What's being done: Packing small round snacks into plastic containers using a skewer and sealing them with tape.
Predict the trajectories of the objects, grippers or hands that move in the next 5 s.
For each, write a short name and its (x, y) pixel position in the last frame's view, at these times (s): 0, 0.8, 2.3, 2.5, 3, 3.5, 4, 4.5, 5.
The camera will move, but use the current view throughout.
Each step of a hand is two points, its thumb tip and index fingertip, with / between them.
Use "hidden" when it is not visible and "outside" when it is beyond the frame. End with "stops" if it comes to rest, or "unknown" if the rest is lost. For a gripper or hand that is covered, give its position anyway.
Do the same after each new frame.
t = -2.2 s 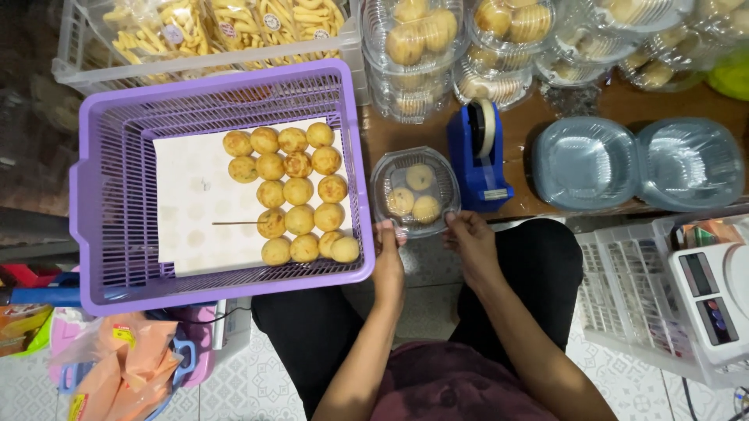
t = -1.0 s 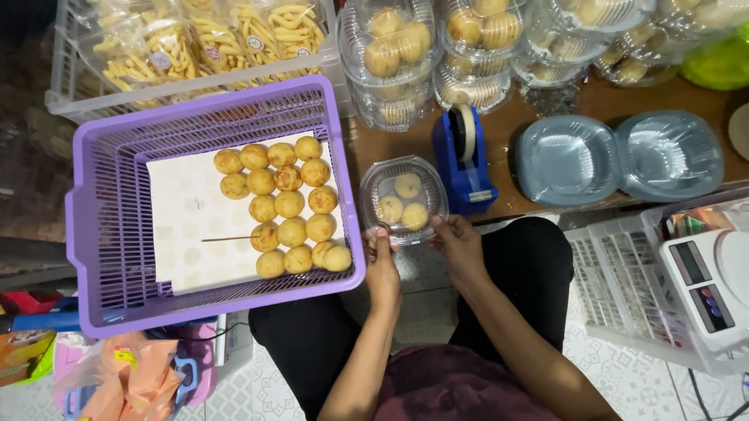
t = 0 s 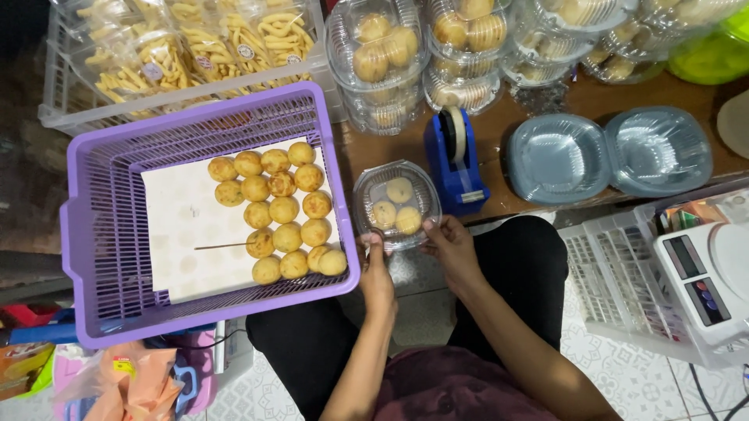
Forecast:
clear clamshell container with three snacks: (397, 206) (412, 202) (702, 141) (726, 131) (746, 106) (743, 99) (724, 103) (705, 106) (694, 100)
stack of open empty clamshell containers: (609, 156) (609, 156) (609, 156) (609, 158) (612, 157) (596, 164) (581, 169) stops
left hand: (378, 234)/(372, 235) (386, 238)/(385, 238) (578, 201)/(579, 208) (544, 192)/(548, 199) (548, 179)/(531, 190) (526, 197)/(527, 203) (513, 202)/(511, 215) (526, 205)/(520, 213) (524, 205)/(516, 213)
right hand: (425, 220)/(425, 224) (446, 216)/(446, 217) (737, 179)/(740, 180) outside outside outside outside (747, 131)/(729, 131) (734, 127)/(715, 129)

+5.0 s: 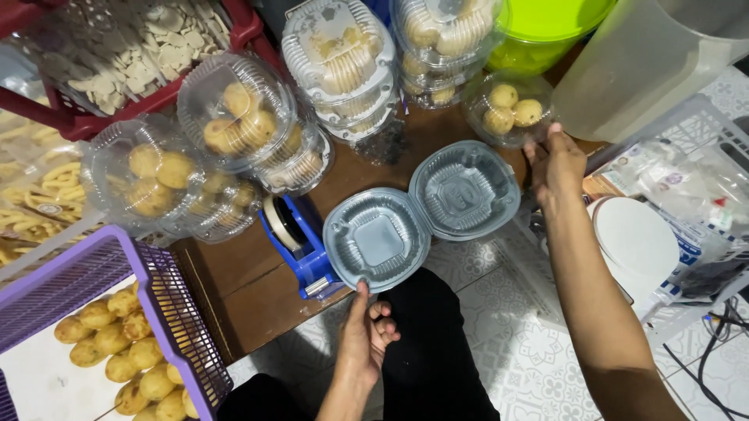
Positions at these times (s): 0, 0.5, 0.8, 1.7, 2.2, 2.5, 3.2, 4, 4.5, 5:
stack of open empty clamshell containers: (420, 215) (421, 215) (425, 214) (434, 209) (436, 206) (438, 206) (442, 205) (437, 204) (439, 202) (448, 195)
clear hinged plastic container: hidden hidden hidden hidden hidden hidden hidden (389, 242) (378, 228) (415, 204)
left hand: (363, 283)/(371, 283) (363, 285)/(372, 282) (364, 290)/(377, 296) (358, 300)/(365, 300) (359, 293)/(373, 292) (358, 291)/(371, 292) (355, 290)/(368, 293) (359, 264)/(347, 246) (364, 256)/(346, 233) (425, 282)/(422, 253)
right hand: (558, 124)/(547, 126) (550, 131)/(551, 130) (558, 159)/(571, 147) (367, 297)/(360, 281) (358, 300)/(350, 290) (358, 297)/(355, 291) (357, 293)/(358, 293) (374, 279)/(377, 265) (386, 274)/(387, 267) (437, 234)/(425, 236)

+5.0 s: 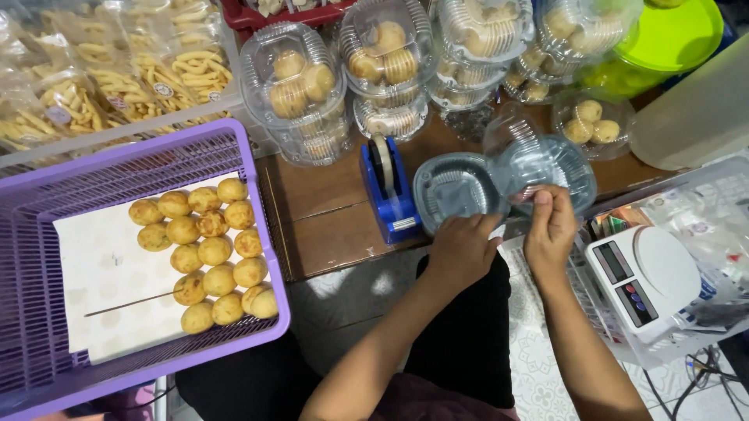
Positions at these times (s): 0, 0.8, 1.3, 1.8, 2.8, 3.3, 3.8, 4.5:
clear hinged plastic container: (527, 161) (546, 126) (415, 205) (320, 264) outside outside outside outside
wooden skewer: (133, 303) (133, 303) (133, 303) (133, 303) (133, 303) (124, 309) (135, 291) (166, 237)
round browned snack ball: (190, 289) (190, 289) (190, 289) (190, 289) (190, 289) (190, 289) (183, 289) (145, 295)
left hand: (500, 241)/(501, 216) (497, 237)/(495, 208) (451, 212)/(419, 205) (344, 271)/(330, 233) outside/(75, 413) outside outside outside
right hand: (542, 190)/(525, 192) (568, 165)/(552, 169) (399, 258)/(402, 249) (361, 329)/(347, 297) (164, 287)/(143, 271) (111, 316)/(121, 318) (110, 294)/(126, 293) (147, 239)/(139, 246)

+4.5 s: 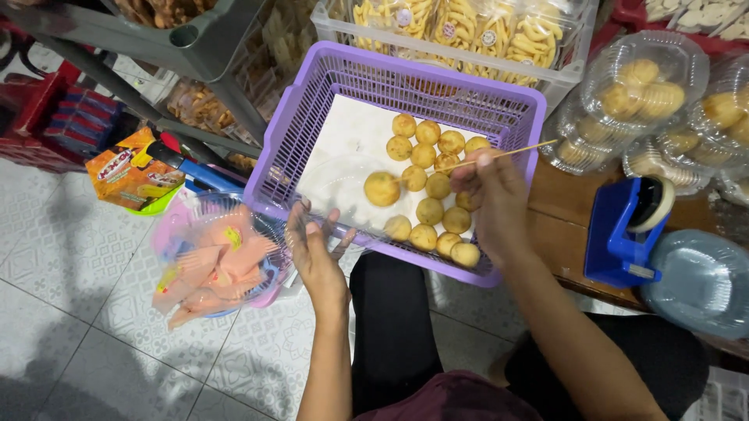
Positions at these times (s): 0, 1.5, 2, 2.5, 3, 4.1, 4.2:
wooden skewer: (482, 160) (422, 204) (459, 182) (453, 183) (449, 196) (410, 144) (424, 145)
round browned snack ball: (382, 188) (351, 204) (348, 203) (357, 191) (355, 187) (352, 196) (352, 197)
round yellow snack ball: (398, 228) (397, 229) (392, 215) (361, 210) (352, 218) (335, 225) (336, 225)
left hand: (309, 226)/(298, 206) (295, 231)/(285, 212) (293, 231)/(282, 213) (304, 227)/(291, 210) (295, 229)/(285, 214) stops
right hand: (487, 154)/(474, 156) (413, 209)/(411, 212) (453, 180)/(441, 188) (463, 177)/(445, 182) (462, 190)/(444, 193) (414, 142)/(414, 146) (422, 138)/(418, 142)

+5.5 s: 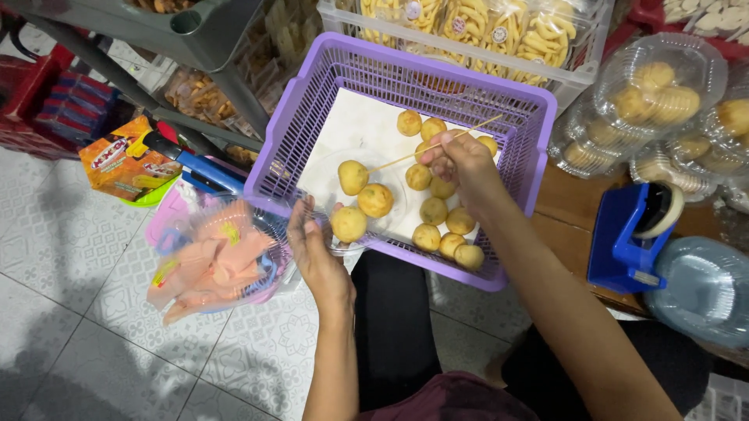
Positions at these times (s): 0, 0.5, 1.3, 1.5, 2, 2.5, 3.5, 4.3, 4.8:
clear hinged plastic container: (297, 228) (289, 230) (291, 226) (296, 226) (374, 230) (436, 230) (562, 253) (599, 261) (567, 246)
wooden skewer: (435, 144) (474, 114) (414, 112) hidden hidden hidden (416, 126) stops
round browned snack ball: (374, 200) (361, 199) (363, 199) (368, 200) (450, 220) (523, 250) (571, 273) (604, 284) (556, 264)
round yellow snack ball: (349, 223) (337, 225) (338, 225) (343, 225) (418, 239) (483, 256) (530, 263) (571, 256) (545, 236)
round yellow snack ball: (353, 177) (336, 178) (338, 176) (345, 176) (440, 189) (530, 214) (605, 237) (651, 259) (606, 256)
left hand: (304, 225)/(298, 207) (294, 227)/(286, 209) (295, 226)/(289, 208) (300, 226)/(294, 207) (374, 228)/(370, 205) (456, 236)/(434, 208) (551, 267)/(514, 204) (582, 273)/(539, 224) (540, 271)/(518, 242)
right hand: (445, 136)/(434, 140) (463, 114)/(453, 121) (418, 114)/(419, 111) (438, 134)/(444, 111) (510, 182)/(489, 174) (563, 236)/(542, 213) (614, 270)/(588, 244) (653, 286)/(639, 280) (595, 288)/(593, 285)

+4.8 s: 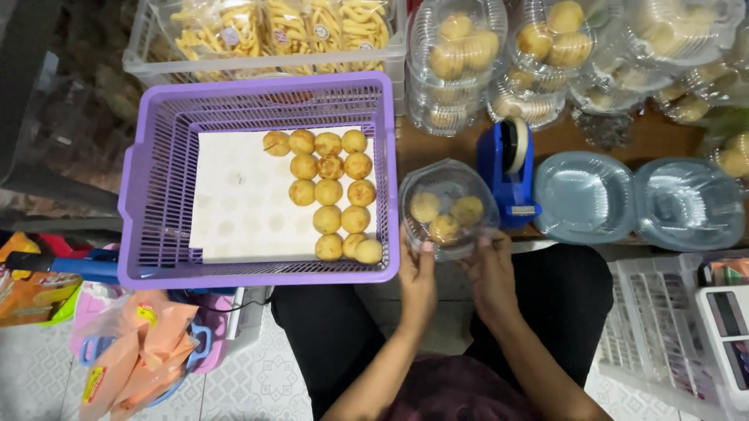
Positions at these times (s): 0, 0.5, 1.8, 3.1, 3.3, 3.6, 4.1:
left hand: (427, 243)/(404, 222) (420, 235)/(407, 224) (414, 234)/(416, 239) stops
right hand: (484, 237)/(484, 234) (471, 238)/(469, 234) (474, 229)/(469, 242) (536, 186)/(543, 186) (524, 183)/(534, 180) (512, 187)/(525, 180) (516, 187)/(529, 179)

